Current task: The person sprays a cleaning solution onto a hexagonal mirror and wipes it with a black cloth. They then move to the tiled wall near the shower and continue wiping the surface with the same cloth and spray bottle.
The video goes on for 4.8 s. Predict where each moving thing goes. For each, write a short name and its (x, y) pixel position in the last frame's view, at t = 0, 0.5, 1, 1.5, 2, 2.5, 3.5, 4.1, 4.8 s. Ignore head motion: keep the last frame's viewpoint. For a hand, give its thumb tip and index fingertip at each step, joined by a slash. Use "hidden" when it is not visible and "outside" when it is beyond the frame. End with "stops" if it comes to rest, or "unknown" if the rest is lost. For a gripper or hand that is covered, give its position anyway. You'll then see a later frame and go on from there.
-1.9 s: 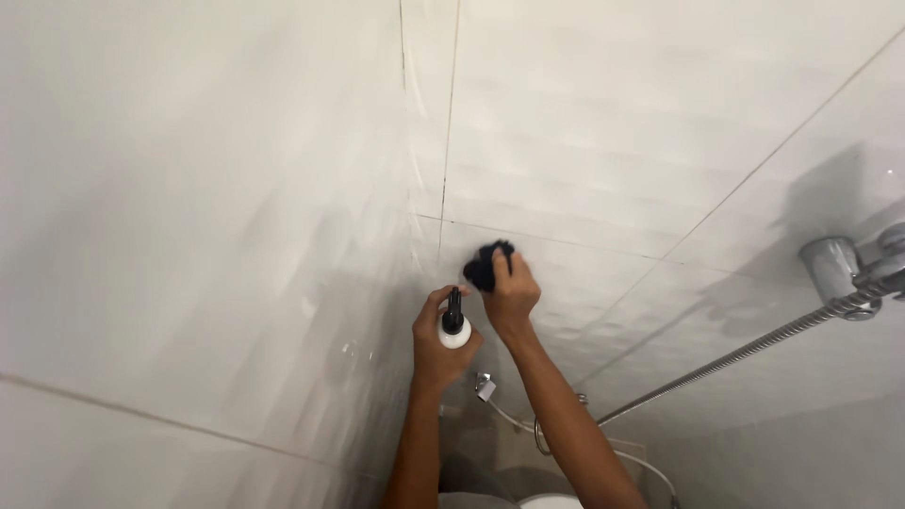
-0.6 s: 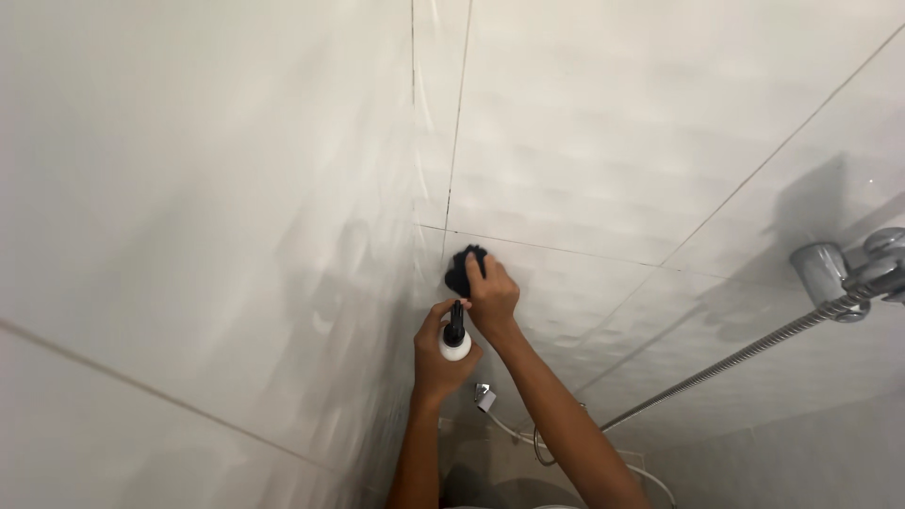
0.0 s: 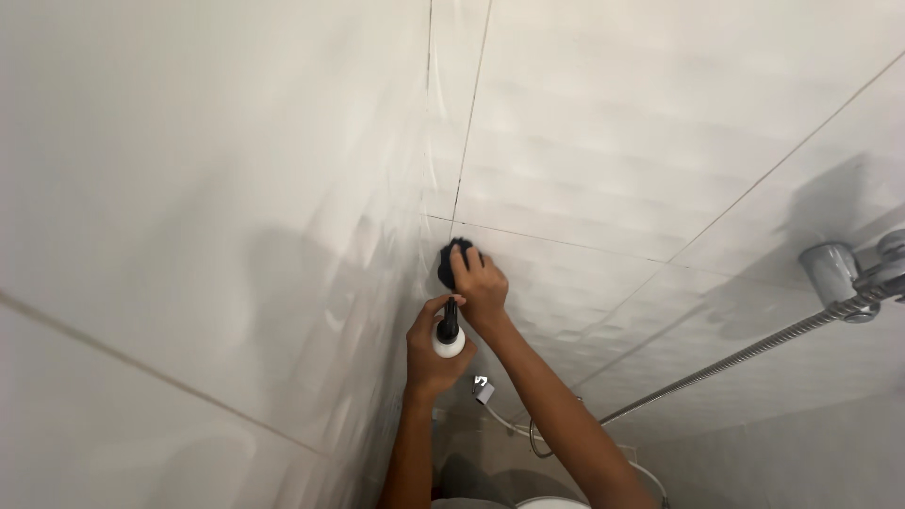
black cloth: (454, 262) (495, 258) (486, 287) (469, 283) (470, 279) (456, 260) (458, 301) (469, 305) (493, 306)
right hand: (462, 270)/(457, 246) (490, 267)/(503, 242) (484, 294)/(484, 273) (467, 290)/(462, 278) (470, 285)/(469, 265) (458, 264)/(463, 240) (449, 314)/(450, 302) (467, 308)/(466, 291) (491, 311)/(497, 288)

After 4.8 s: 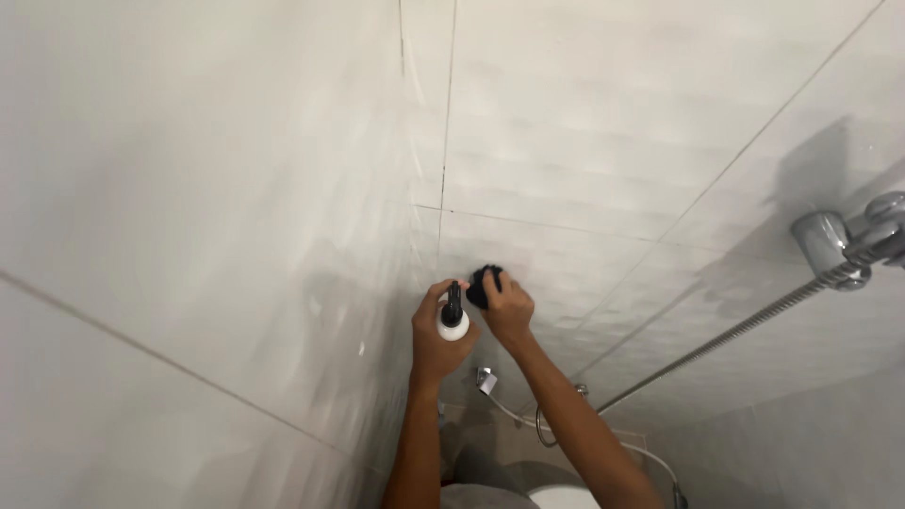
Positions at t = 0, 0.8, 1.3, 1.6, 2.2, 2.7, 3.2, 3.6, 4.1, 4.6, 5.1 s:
white spray bottle with black nozzle: (452, 315) (460, 317) (459, 319) (456, 318) (450, 319) (472, 315) (503, 310) (511, 309) stops
black cloth: (484, 286) (502, 277) (495, 289) (506, 245) (520, 263) (525, 284) (584, 239) (586, 271) (581, 255) (615, 220) (604, 269)
left hand: (470, 320)/(457, 282) (477, 321)/(466, 285) (476, 323)/(463, 287) (471, 321)/(461, 284) (467, 322)/(455, 287) (489, 320)/(480, 282) (519, 319)/(515, 280) (526, 317)/(522, 277) stops
right hand: (482, 290)/(487, 268) (499, 284)/(509, 260) (495, 294)/(500, 270) (508, 241)/(520, 227) (515, 253)/(530, 244) (527, 280)/(538, 269) (589, 223)/(604, 226) (586, 256)/(604, 255) (586, 240)/(600, 240) (621, 203)/(638, 207) (606, 252)/(621, 255)

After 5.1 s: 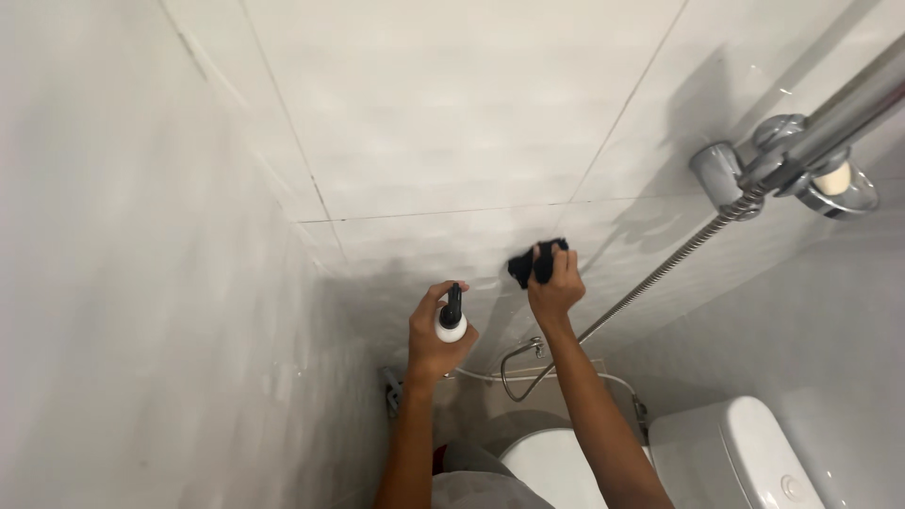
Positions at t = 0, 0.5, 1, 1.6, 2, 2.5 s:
black cloth: (536, 263) (538, 224) (528, 176) (494, 258) (525, 192) (519, 207)
left hand: (467, 323)/(458, 284) (482, 313)/(474, 274) (484, 317)/(483, 276) (471, 325)/(463, 284) (466, 323)/(460, 286) (467, 336)/(459, 296)
right hand: (536, 246)/(550, 247) (542, 203)/(561, 204) (532, 154)/(556, 152) (496, 237)/(515, 239) (530, 167)/(554, 170) (517, 181)/(539, 184)

